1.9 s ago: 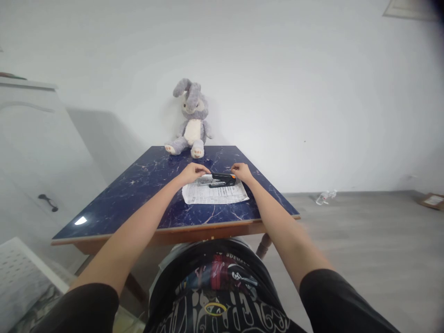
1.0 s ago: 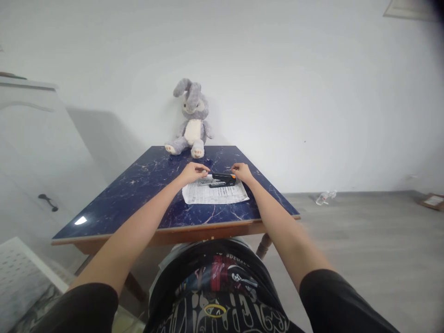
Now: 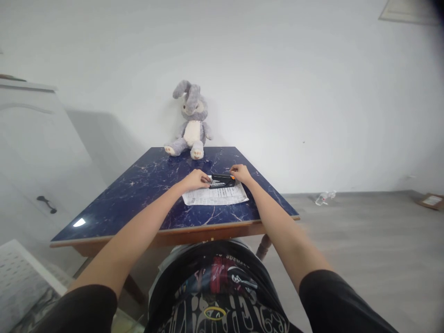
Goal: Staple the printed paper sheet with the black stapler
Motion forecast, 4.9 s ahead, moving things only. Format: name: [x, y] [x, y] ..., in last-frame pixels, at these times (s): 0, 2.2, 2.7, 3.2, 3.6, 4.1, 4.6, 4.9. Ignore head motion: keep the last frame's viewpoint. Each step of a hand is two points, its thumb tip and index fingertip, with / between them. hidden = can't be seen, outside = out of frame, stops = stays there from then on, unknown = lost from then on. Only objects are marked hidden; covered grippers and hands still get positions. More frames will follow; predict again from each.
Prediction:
black stapler with orange button: [222, 180] [222, 180] [222, 180] [186, 178] [208, 186] [221, 168] [214, 175] [212, 175]

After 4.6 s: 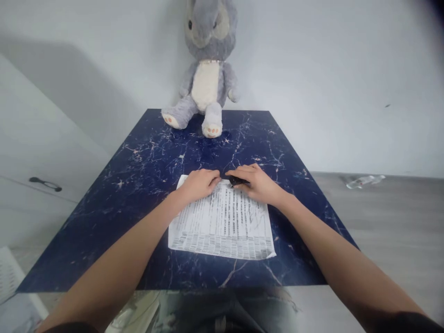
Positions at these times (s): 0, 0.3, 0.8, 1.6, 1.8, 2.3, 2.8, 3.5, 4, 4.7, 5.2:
black stapler with orange button: [237, 180] [236, 183] [228, 183] [249, 169] [247, 162] [230, 181] [233, 185] [226, 167] [225, 168] [238, 168] [230, 196]
left hand: [219, 179]/[216, 184] [219, 181]/[218, 186] [219, 181]/[216, 187] [217, 179]/[215, 182] [216, 177]/[215, 180] [210, 169]/[218, 170] [211, 159]/[222, 171] [203, 152]/[217, 165] [210, 163]/[216, 164] [199, 154]/[201, 161] [210, 172]/[217, 172]
right hand: [237, 184]/[225, 177] [231, 188]/[221, 180] [227, 181]/[225, 184] [249, 174]/[247, 168] [246, 169]/[250, 165] [230, 192]/[233, 185] [248, 196]/[229, 180] [239, 179]/[221, 175] [240, 176]/[222, 175] [251, 177]/[234, 173] [239, 208]/[228, 201]

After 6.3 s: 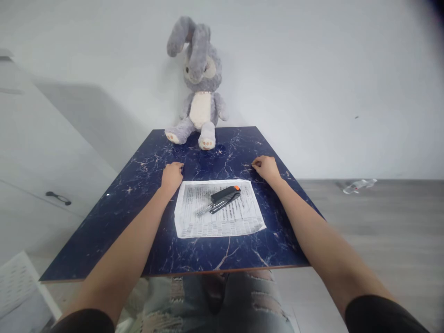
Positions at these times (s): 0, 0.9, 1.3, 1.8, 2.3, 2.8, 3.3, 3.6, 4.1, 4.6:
black stapler with orange button: [225, 198] [227, 185] [227, 182] [227, 182] [227, 182] [227, 182] [228, 182] [229, 182] [219, 187] [188, 199]
small strip of metal staples: hidden [201, 171] [201, 176] [203, 178] [204, 179] [206, 184] [204, 183] [199, 182] [197, 176] hidden
left hand: [179, 169]/[185, 165] [208, 172]/[208, 167] [212, 176]/[214, 173] [213, 181]/[214, 176] [212, 181]/[216, 176] [214, 186]/[218, 185] [212, 188]/[213, 188] [206, 187]/[209, 183] [206, 182]/[204, 177] [192, 163]/[192, 169]
right hand: [254, 166]/[251, 166] [225, 189]/[223, 184] [227, 185]/[225, 181] [227, 186]/[225, 181] [227, 185]/[226, 181] [227, 185]/[227, 182] [227, 185]/[226, 181] [226, 186]/[225, 181] [216, 191]/[217, 186] [264, 172]/[257, 171]

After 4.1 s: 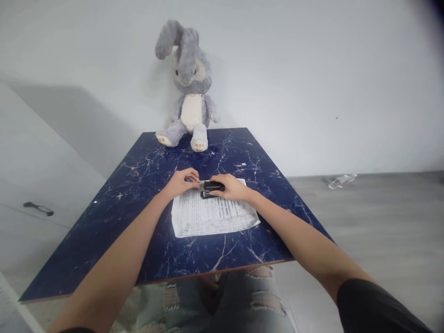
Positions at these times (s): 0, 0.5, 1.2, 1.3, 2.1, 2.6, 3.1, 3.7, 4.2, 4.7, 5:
black stapler with orange button: [212, 189] [182, 203] [182, 203] [182, 203] [182, 203] [206, 196] [223, 174] [230, 171] [236, 169] [232, 174] [232, 175]
printed paper sheet: [214, 210] [214, 210] [203, 219] [193, 225] [216, 212] [216, 212] [216, 212] [217, 210] [217, 208] [216, 200] [218, 201]
left hand: [200, 185]/[197, 179] [184, 166]/[185, 171] [152, 157]/[151, 165] [142, 156]/[141, 165] [169, 160]/[167, 168] [203, 185]/[203, 186] [205, 183]/[207, 185] [207, 182]/[203, 184] [205, 181]/[205, 185] [201, 177]/[200, 182] [202, 178]/[202, 181]
right hand: [210, 193]/[211, 188] [256, 172]/[249, 172] [201, 176]/[194, 170] [191, 178]/[184, 173] [228, 176]/[221, 170] [212, 200]/[212, 192] [233, 162]/[234, 158] [249, 150]/[233, 153] [226, 168]/[225, 159] [224, 169]/[223, 162] [229, 164]/[225, 158]

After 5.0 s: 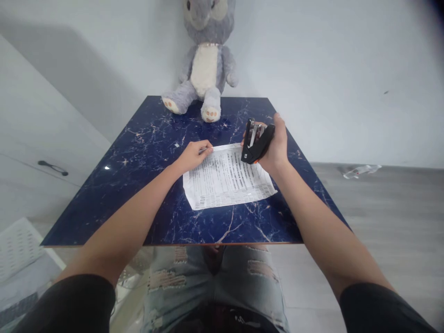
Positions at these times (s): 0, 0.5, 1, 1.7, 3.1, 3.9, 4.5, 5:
black stapler with orange button: [257, 142] [261, 141] [253, 172] [234, 171] [201, 160] [232, 170] [239, 157] [227, 157]
printed paper sheet: [228, 176] [224, 163] [223, 155] [213, 162] [213, 162] [213, 162] [213, 162] [216, 164]
left hand: [212, 150]/[211, 153] [205, 143]/[205, 147] [205, 149]/[205, 140] [216, 187]/[224, 191] [227, 198]/[229, 201] [226, 201]/[228, 203] [223, 203]/[225, 200] [214, 188]/[212, 196]
right hand: [248, 133]/[241, 128] [267, 117]/[245, 127] [253, 181]/[246, 177] [237, 191]/[241, 187] [222, 168]/[229, 176] [226, 176]/[226, 183] [252, 177]/[256, 175] [222, 163]/[234, 164]

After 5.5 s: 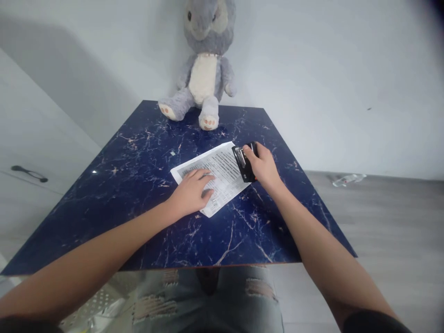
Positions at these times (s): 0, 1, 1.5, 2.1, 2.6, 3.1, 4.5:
black stapler with orange button: [246, 161] [232, 182] [227, 181] [218, 168] [223, 179] [215, 174] [225, 179]
small strip of metal staples: hidden hidden hidden [192, 172] hidden hidden [177, 158]
left hand: [211, 190]/[216, 180] [205, 166]/[213, 169] [201, 165]/[209, 167] [194, 162]/[200, 161] [192, 164]/[193, 158] [214, 195]/[211, 176] [188, 157]/[192, 156]
right hand: [242, 147]/[249, 157] [248, 184]/[229, 174] [233, 191]/[217, 179] [228, 172]/[209, 167] [223, 187]/[217, 172] [210, 196]/[199, 193] [230, 159]/[228, 162]

